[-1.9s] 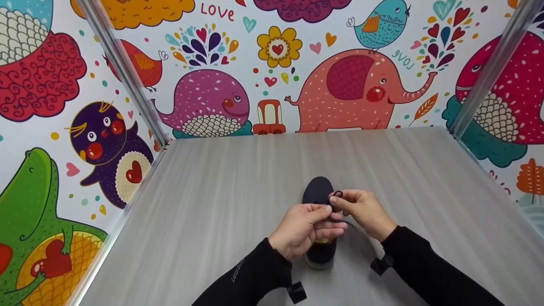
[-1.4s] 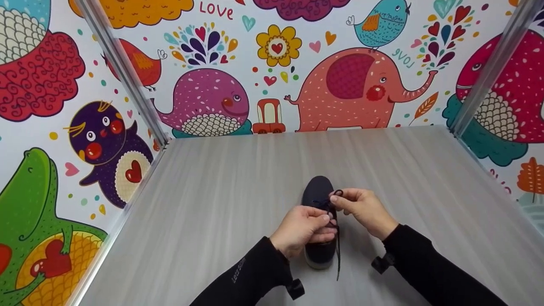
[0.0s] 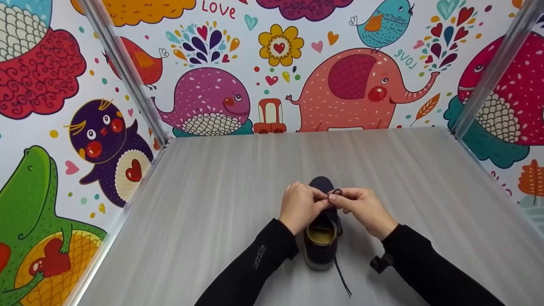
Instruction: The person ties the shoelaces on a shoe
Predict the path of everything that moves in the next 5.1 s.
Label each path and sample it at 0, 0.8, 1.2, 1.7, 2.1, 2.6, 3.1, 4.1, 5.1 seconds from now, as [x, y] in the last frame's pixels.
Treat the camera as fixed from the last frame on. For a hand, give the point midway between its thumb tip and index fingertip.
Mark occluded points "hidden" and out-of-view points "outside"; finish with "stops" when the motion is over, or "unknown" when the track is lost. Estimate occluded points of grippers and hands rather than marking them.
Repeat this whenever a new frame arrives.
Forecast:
left hand: [331, 203] [317, 201] stops
right hand: [329, 201] [331, 209] [328, 227] [320, 219] [321, 218] [324, 219] [322, 216] [345, 233] [345, 213]

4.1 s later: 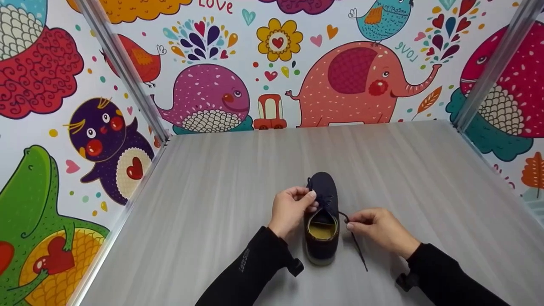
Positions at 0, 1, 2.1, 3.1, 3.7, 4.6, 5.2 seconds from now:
right hand: [345, 228] [346, 209] [338, 204] [329, 206] [328, 205] [324, 202] [326, 199]

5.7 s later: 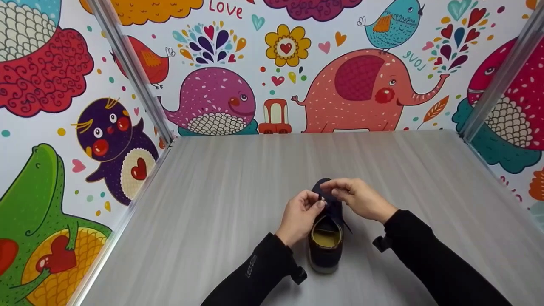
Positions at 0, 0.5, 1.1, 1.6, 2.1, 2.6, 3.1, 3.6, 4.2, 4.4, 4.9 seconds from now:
right hand: [327, 194] [325, 201] [326, 203] [328, 202] [327, 203] [331, 197] [333, 202] [336, 203] [335, 205] [335, 206] [342, 204]

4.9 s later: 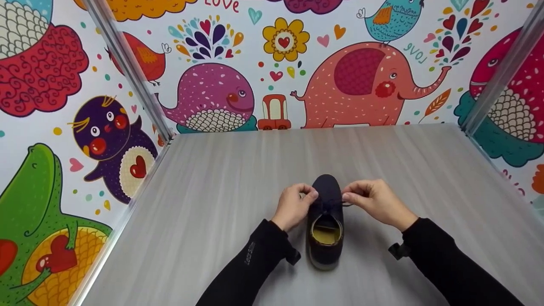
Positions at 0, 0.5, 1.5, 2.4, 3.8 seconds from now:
left hand: [316, 198] [309, 200] [308, 207] [314, 204] [313, 207]
right hand: [342, 200] [355, 206] [350, 208] [359, 215] [350, 221]

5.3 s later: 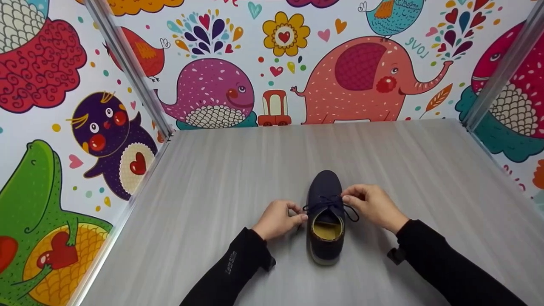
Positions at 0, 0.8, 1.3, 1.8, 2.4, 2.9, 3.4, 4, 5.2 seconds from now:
left hand: [305, 222] [303, 219] [320, 204] [315, 202] [296, 204] [296, 205] [308, 219] [301, 217] [300, 204]
right hand: [342, 202] [360, 205] [348, 212] [355, 215] [364, 214] [360, 215] [342, 202] [365, 206] [360, 213]

